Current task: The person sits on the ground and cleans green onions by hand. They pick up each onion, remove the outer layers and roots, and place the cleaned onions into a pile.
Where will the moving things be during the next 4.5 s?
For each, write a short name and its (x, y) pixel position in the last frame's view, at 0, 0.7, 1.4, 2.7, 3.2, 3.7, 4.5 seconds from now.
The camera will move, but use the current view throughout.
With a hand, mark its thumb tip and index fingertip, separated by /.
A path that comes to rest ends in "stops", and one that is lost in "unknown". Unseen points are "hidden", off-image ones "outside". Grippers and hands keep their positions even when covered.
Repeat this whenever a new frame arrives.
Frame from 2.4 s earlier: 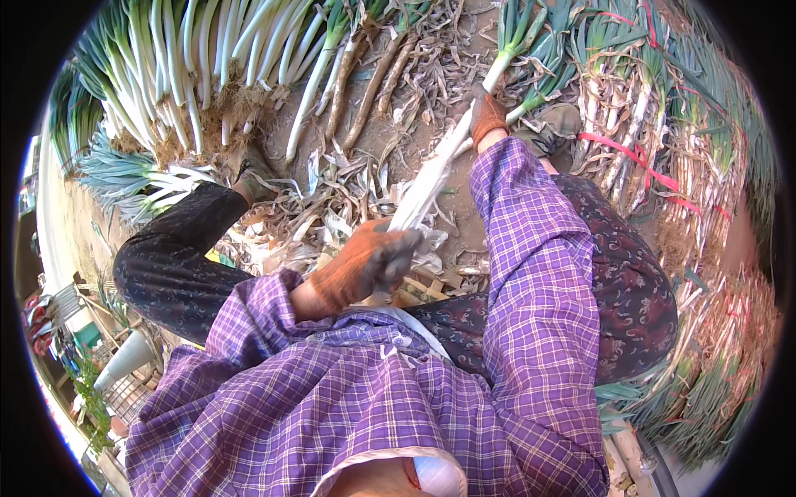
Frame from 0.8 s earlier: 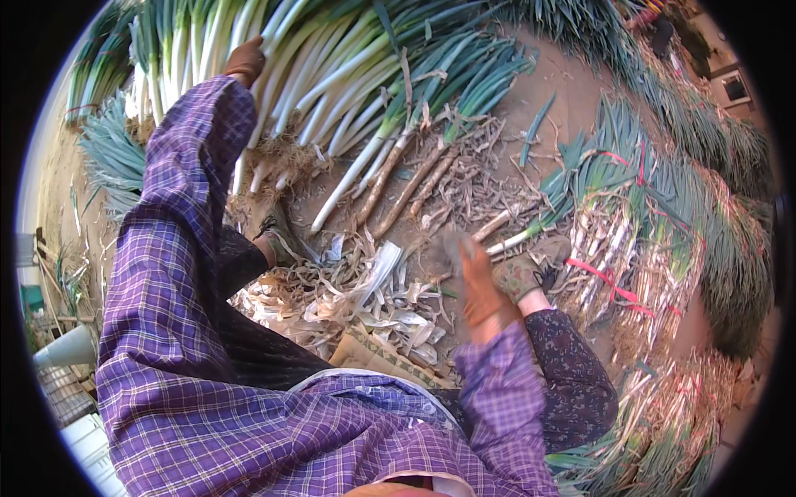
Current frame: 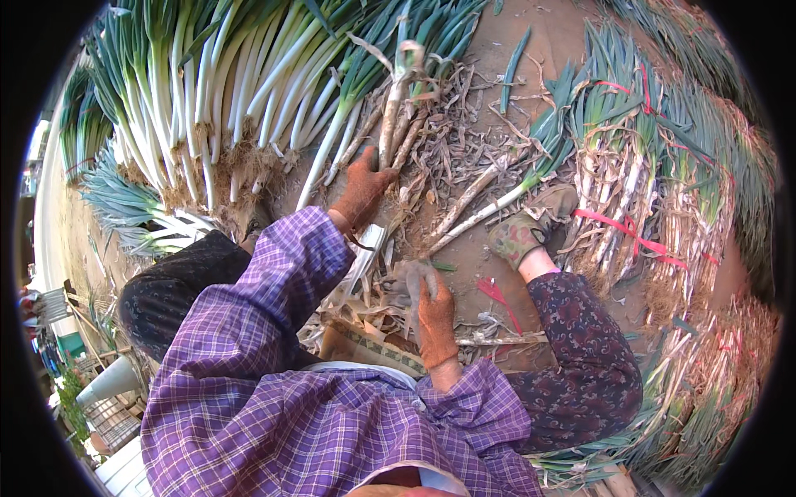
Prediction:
thick green onion: (394, 106) (438, 195) (460, 182) (454, 189) (454, 195) (474, 189) (441, 190)
left hand: (393, 172)/(384, 158) (447, 166)/(450, 169) (333, 256)/(338, 248) (348, 238)/(346, 236) (470, 164)/(470, 163) (482, 187)/(478, 183) (376, 202)/(372, 201)
right hand: (415, 273)/(409, 266) (382, 314)/(373, 302) (425, 272)/(434, 277) (413, 283)/(426, 278) (378, 295)/(385, 292) (415, 284)/(422, 283) (399, 279)/(408, 274)

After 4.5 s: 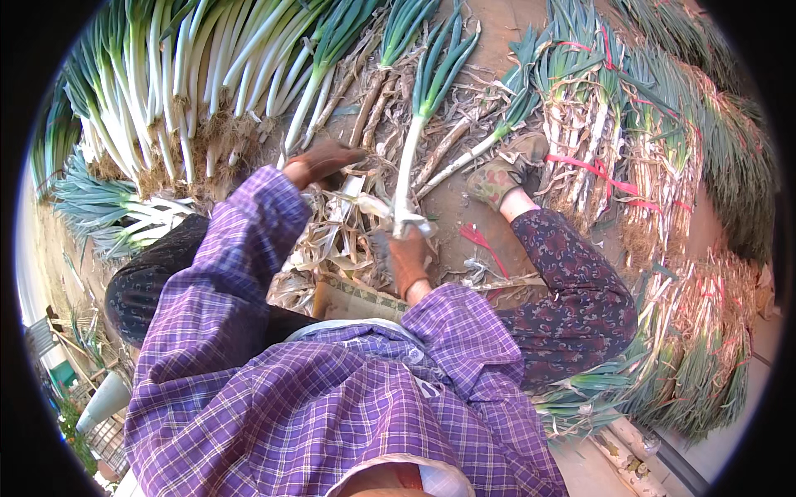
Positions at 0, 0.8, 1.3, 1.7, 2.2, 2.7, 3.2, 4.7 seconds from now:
thick green onion: (412, 143) (445, 190) (502, 171) (530, 183) (518, 177) (509, 135) (470, 111) (457, 153)
left hand: (349, 161)/(344, 163) (441, 202)/(433, 179) (497, 158)/(492, 161) (372, 261)/(372, 254) (362, 194)/(359, 171) (428, 225)/(436, 213) (450, 181)/(455, 193) (367, 295)/(371, 290)
right hand: (380, 233)/(388, 229) (499, 164)/(487, 155) (560, 138)/(537, 125) (620, 136)/(607, 129) (614, 128)/(599, 117) (581, 73)/(558, 70) (473, 95)/(462, 108) (472, 115)/(461, 120)

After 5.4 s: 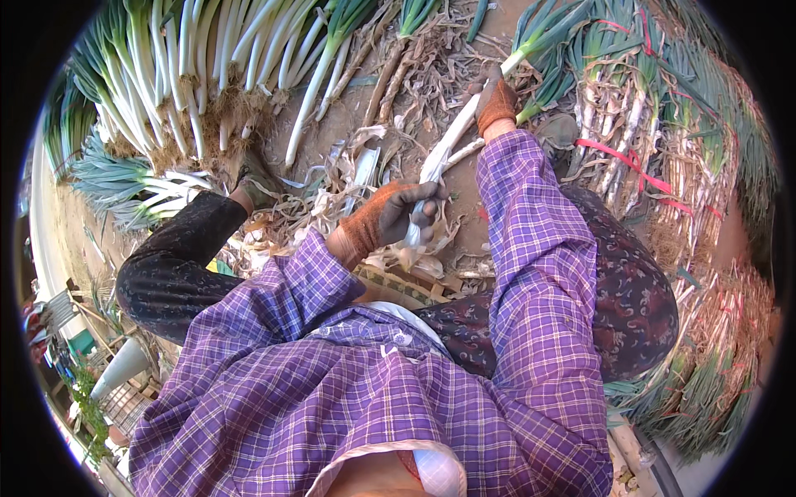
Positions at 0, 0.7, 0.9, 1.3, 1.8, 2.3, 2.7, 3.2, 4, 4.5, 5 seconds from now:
thick green onion: (470, 114) (473, 137) (527, 114) (469, 130) (424, 130) (392, 105) (462, 127) (448, 153) (93, 246) (126, 200) hidden
slender green onion: (354, 62) (354, 62) (354, 62) (354, 62) (354, 62) (354, 62) (354, 62) (354, 62) (354, 62) (354, 62) (366, 47)
left hand: (431, 185)/(443, 202) (395, 259)/(399, 264) (362, 309)/(365, 308) (396, 178)/(381, 160) (373, 203)/(375, 209) (354, 176)/(358, 179) (318, 158)/(323, 158) (382, 211)/(378, 195) (180, 158)/(186, 159) (316, 132)/(309, 133) (358, 93)/(348, 84)
right hand: (491, 64)/(482, 77) (473, 100)/(476, 100) (507, 93)/(507, 94) (481, 82)/(469, 94) (479, 76)/(467, 83) (509, 17)/(475, 26) (552, 85)/(523, 81) (524, 100)/(482, 85) (357, 141)/(361, 143) (371, 201)/(364, 203) (422, 197)/(409, 198)

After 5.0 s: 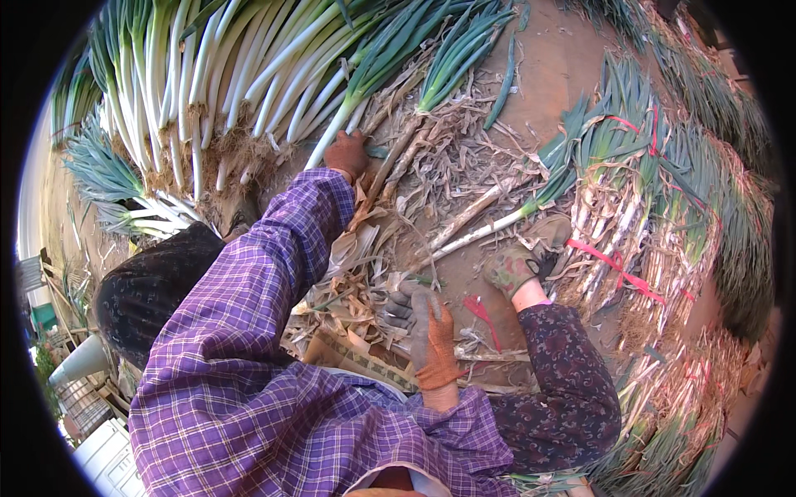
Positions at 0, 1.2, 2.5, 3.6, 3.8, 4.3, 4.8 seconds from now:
slender green onion: (383, 109) (445, 201) (467, 224) (546, 241) (529, 202) (512, 185) (526, 193)
left hand: (364, 155)/(356, 143) (452, 157)/(452, 156) (451, 230)/(452, 220) (466, 283)/(476, 268) (461, 257)/(461, 254) (459, 280)/(461, 236) (388, 383)/(399, 361)
right hand: (420, 293)/(405, 288) (399, 301)/(393, 299) (522, 202)/(503, 189) (632, 190)/(618, 166) (592, 167)/(574, 151) (512, 162)/(497, 167) (559, 165)/(548, 165)

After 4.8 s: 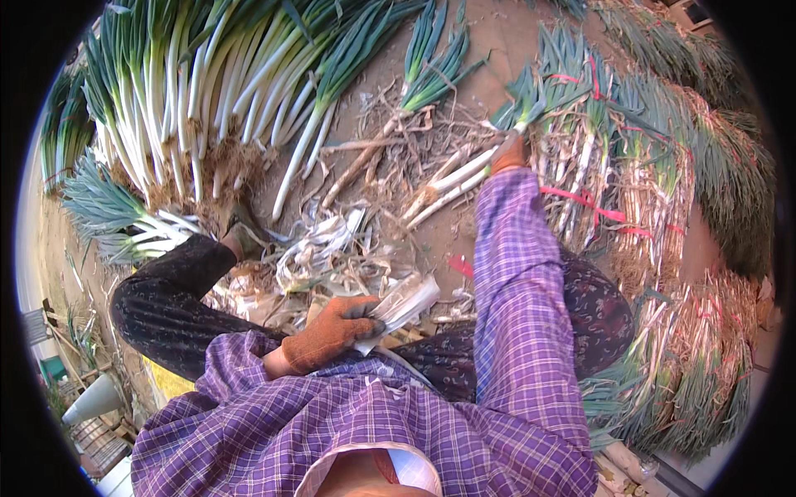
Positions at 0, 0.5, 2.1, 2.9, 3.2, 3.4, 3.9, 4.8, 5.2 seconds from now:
slender green onion: (485, 159) (430, 172) hidden hidden hidden hidden hidden hidden hidden
green onion with brown skin: (379, 137) (379, 137) (379, 137) (413, 173) (398, 175) (404, 181) (413, 170) (429, 170) (386, 179)
left hand: (379, 324)/(388, 306) (390, 234)/(390, 237) (343, 152)/(335, 142) (403, 228)/(397, 238) (410, 155)/(398, 143) (409, 168)/(408, 167) (383, 165)/(384, 175) (351, 262)/(349, 264) (395, 166)/(388, 158)
right hand: (509, 127)/(500, 130) (442, 161)/(425, 162) (367, 255)/(356, 258) (380, 256)/(375, 263) (364, 275)/(363, 279) (369, 272)/(375, 273) (371, 275)/(396, 268) (402, 248)/(416, 247) (343, 288)/(371, 266)

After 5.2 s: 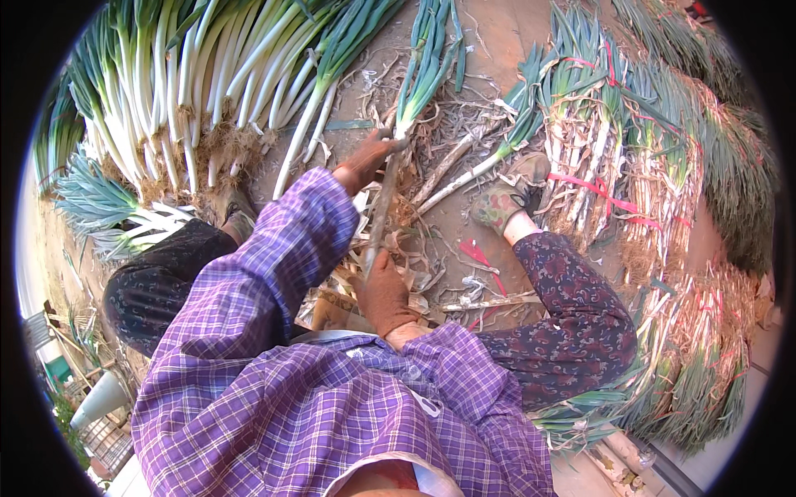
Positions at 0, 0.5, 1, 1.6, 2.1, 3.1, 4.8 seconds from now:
green onion with brown skin: (394, 164) (413, 182) (477, 186) (485, 181) (467, 180) (463, 192) (483, 171)
left hand: (403, 150)/(394, 140) (409, 189)/(412, 198) (447, 221)/(438, 216) (360, 218)/(357, 203) (410, 210)/(404, 207) (423, 216)/(419, 208) (412, 230)/(411, 220)
right hand: (350, 280)/(379, 256) (469, 158)/(448, 150) (567, 155)/(558, 147) (589, 173)/(579, 162) (525, 152)/(508, 154) (522, 172)/(502, 168) (539, 146)/(515, 142)

